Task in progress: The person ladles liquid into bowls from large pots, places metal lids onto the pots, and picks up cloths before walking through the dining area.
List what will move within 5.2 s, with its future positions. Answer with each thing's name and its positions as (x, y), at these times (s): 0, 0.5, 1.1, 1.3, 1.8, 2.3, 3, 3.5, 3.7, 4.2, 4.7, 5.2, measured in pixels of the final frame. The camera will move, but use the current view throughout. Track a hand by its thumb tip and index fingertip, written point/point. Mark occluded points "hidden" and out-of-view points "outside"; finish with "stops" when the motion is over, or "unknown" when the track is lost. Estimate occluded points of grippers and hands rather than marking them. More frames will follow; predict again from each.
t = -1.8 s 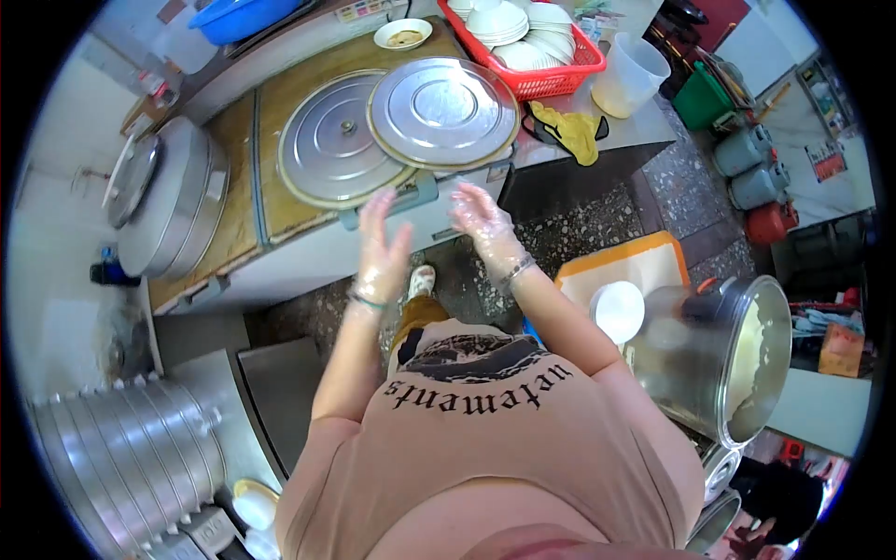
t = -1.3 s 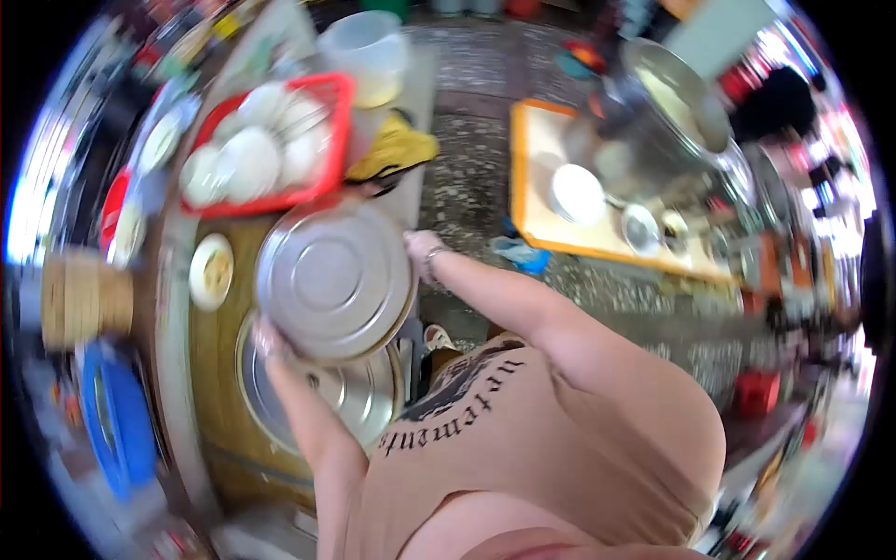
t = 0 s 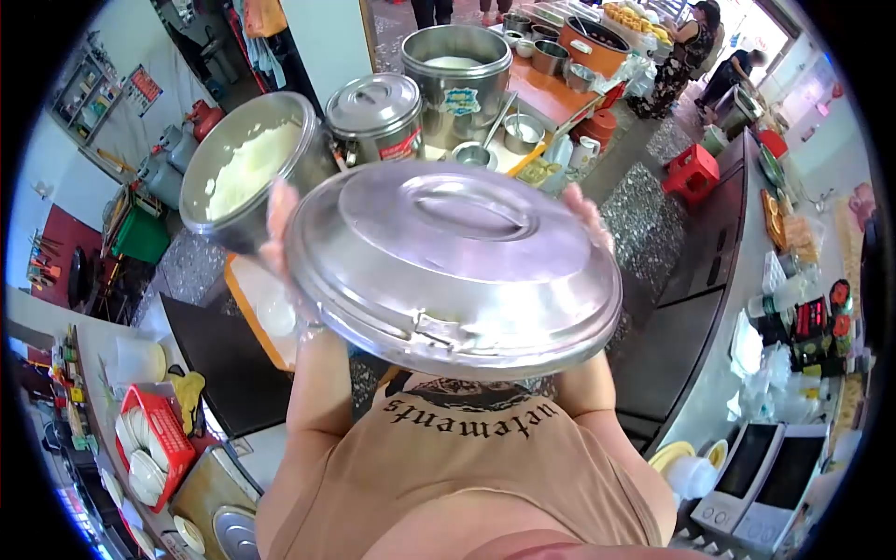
large steel pot lid: (454, 259) (486, 78) (465, 41) (458, 42) stops
left hand: (263, 242)/(278, 191) (412, 48)/(407, 41) (424, 51)/(415, 50) (417, 55)/(408, 51) (495, 27)/(486, 14) (577, 51)/(577, 42) (633, 81)/(631, 80) (613, 74)/(611, 74) (607, 59)/(607, 63) (586, 35)/(590, 39) (592, 19)/(599, 20) (624, 37)/(627, 43)
right hand: (586, 206)/(552, 192) (568, 83)/(565, 79) (505, 29)/(501, 25) (496, 31)/(492, 26) (518, 32)/(510, 25) (559, 58)/(564, 54) (627, 69)/(616, 63) (619, 75)/(611, 67) (611, 70)/(608, 66) (616, 55)/(614, 57) (613, 61)/(613, 69) (627, 52)/(623, 57)

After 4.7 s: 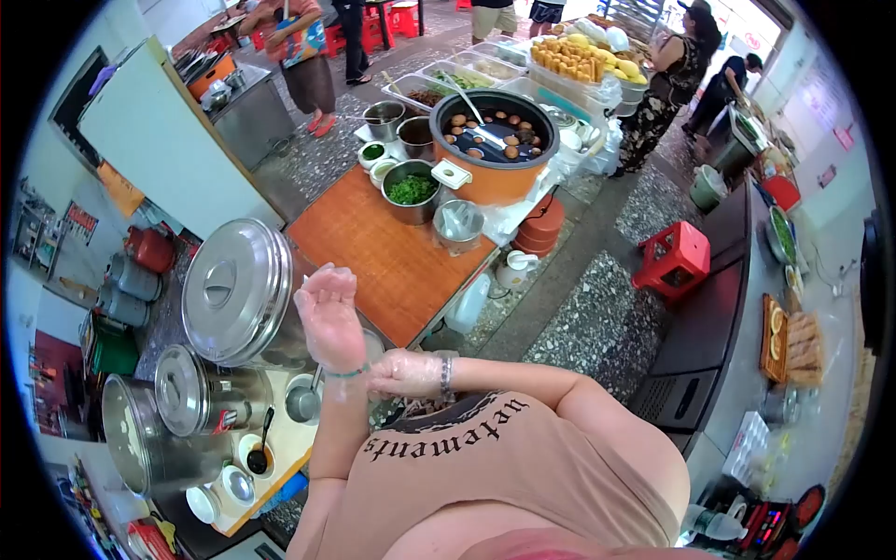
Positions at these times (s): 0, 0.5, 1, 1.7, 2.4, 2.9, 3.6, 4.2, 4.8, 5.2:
left hand: (299, 294)/(327, 276) (391, 317)/(421, 305) (407, 324)/(425, 304) (431, 358)/(440, 335) (438, 339)/(440, 319) (430, 343)/(432, 326) (424, 348)/(420, 334) (424, 360)/(428, 344) (435, 358)/(441, 342) (455, 349)/(459, 339)
right hand: (369, 387)/(378, 394) (410, 346)/(401, 359) (402, 299)/(347, 329) (394, 366)/(380, 340) (391, 370)/(380, 341) (389, 368)/(379, 338) (387, 374)/(375, 345) (392, 373)/(393, 361) (400, 356)/(385, 322) (387, 386)/(390, 370)

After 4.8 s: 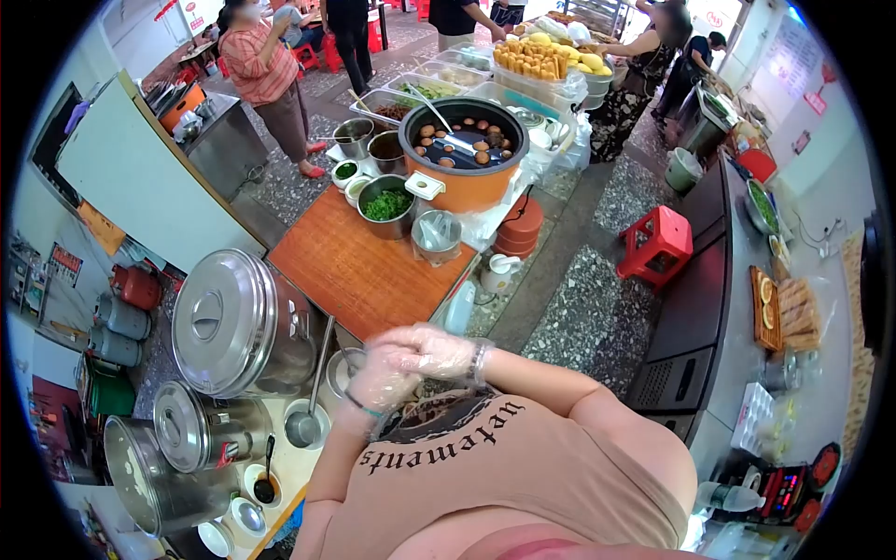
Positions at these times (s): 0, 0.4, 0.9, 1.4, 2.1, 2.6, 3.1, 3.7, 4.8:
left hand: (425, 370)/(429, 353) (444, 359)/(447, 348) (440, 348)/(444, 337) (457, 356)/(450, 354) (411, 319)/(431, 355) (415, 335)/(425, 356) (355, 326)/(352, 290) (370, 328)/(369, 291) (437, 309)/(449, 286)
right hand: (390, 371)/(372, 339) (380, 402)/(382, 386) (412, 380)/(404, 380) (396, 368)/(390, 361) (408, 305)/(390, 343) (407, 327)/(406, 352) (458, 266)/(425, 245) (512, 261)/(498, 220) (477, 325)/(502, 345)

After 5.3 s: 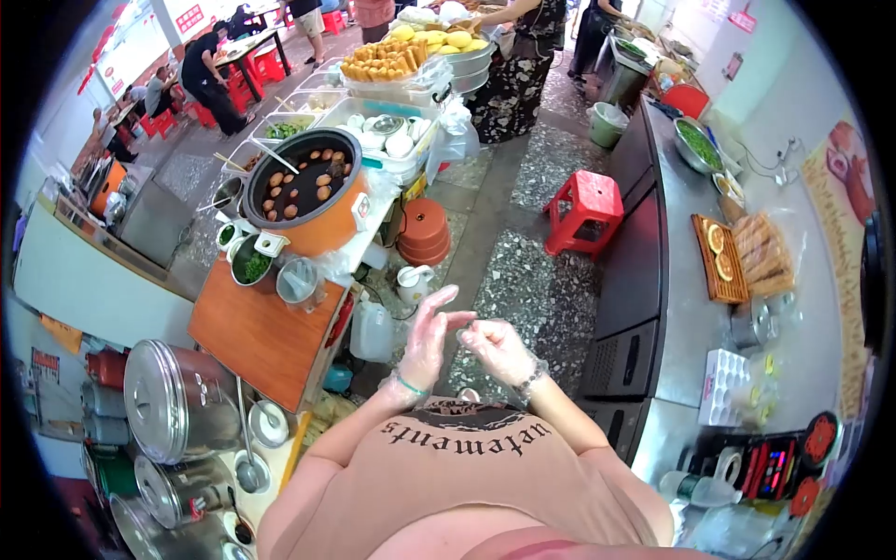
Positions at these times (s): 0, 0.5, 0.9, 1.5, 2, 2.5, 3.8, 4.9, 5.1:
left hand: (440, 316)/(450, 293) (474, 246)/(482, 228) (414, 217)/(423, 210) (378, 206)/(373, 203) (351, 209)/(358, 214) (337, 220)/(342, 229) (280, 330)/(291, 327) (175, 523)/(172, 519) (170, 522)/(163, 514)
right hand: (462, 336)/(483, 354) (480, 271)/(477, 277) (416, 250)/(418, 256) (368, 222)/(351, 199) (351, 216)/(334, 196) (340, 222)/(326, 203) (255, 285)/(247, 297) (138, 412)/(133, 399) (137, 417)/(131, 401)

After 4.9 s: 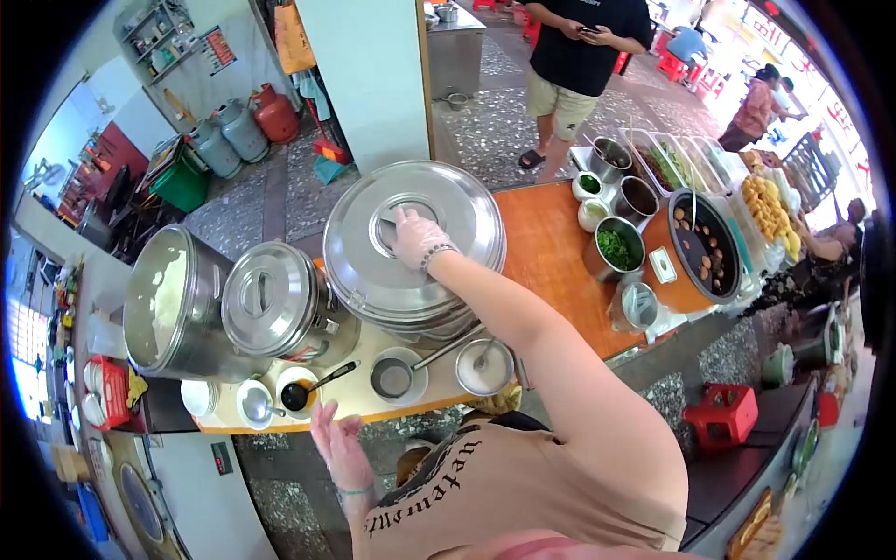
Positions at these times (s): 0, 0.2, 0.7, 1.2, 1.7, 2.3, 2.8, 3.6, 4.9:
large steel pot lid: (414, 238) (409, 242) (264, 252) (247, 296) (255, 291) (258, 289) (255, 288) (250, 289) (257, 295)
white bowl: (197, 396) (197, 396) (197, 396) (197, 396) (197, 396) (197, 396) (197, 393) (193, 397) (367, 423)
left hand: (337, 426)/(320, 404) (314, 407)/(301, 379) (201, 425)/(198, 408) (213, 441)/(203, 420) (199, 425)/(194, 406) (193, 413)/(191, 413) (196, 411)/(194, 414) (184, 406)/(186, 405) (346, 452)/(356, 433)
right hand: (402, 238)/(405, 217) (394, 241)/(401, 215) (229, 234)/(259, 229) (224, 283)/(242, 273) (236, 285)/(248, 269) (231, 284)/(240, 272) (227, 281)/(236, 268) (226, 291)/(241, 272) (494, 346)/(505, 342)

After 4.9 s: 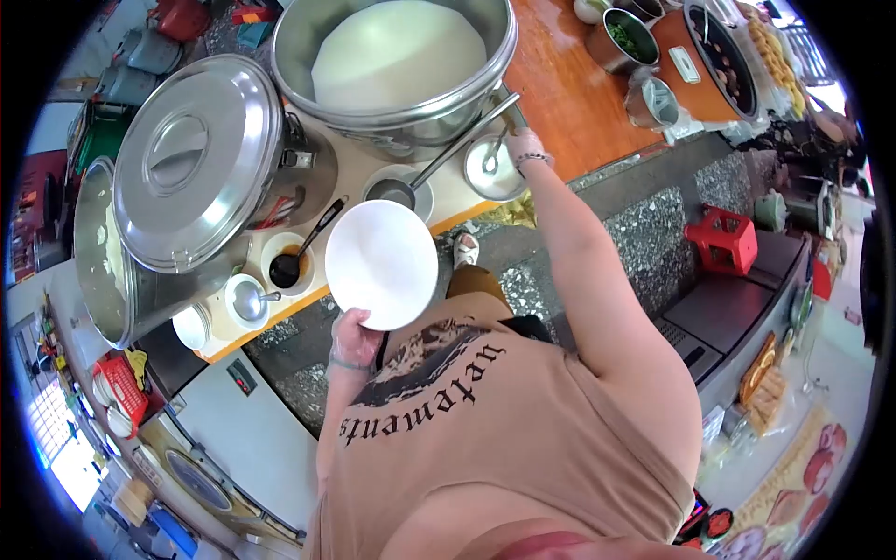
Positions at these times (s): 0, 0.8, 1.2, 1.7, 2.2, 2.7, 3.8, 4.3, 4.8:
white bowl: (381, 265) (404, 232) (437, 213) (447, 214) (447, 212) (407, 272) (319, 235) (322, 174) (296, 165)
long steel ladle: (445, 157) (445, 157) (445, 157) (445, 157) (445, 157) (437, 161) (465, 38) (425, 50) (403, 49)
small metal spoon: (494, 153) (500, 164) (512, 159) (507, 160) (508, 149) (505, 160) stops
left hand: (366, 314)/(369, 284) (388, 277)/(382, 251) (423, 250)/(407, 228) (440, 252)/(421, 231) (446, 248)/(429, 230) (418, 314)/(404, 293) (287, 299)/(291, 250) (287, 231)/(299, 196) (257, 219)/(277, 185)
right hand: (508, 139)/(518, 134) (525, 164)/(519, 168) (535, 164)/(527, 165) (538, 161)/(530, 165) (538, 140)/(529, 141) (497, 118)/(492, 106) (578, 98)/(588, 100) (482, 76)/(498, 75) (461, 69)/(468, 85)

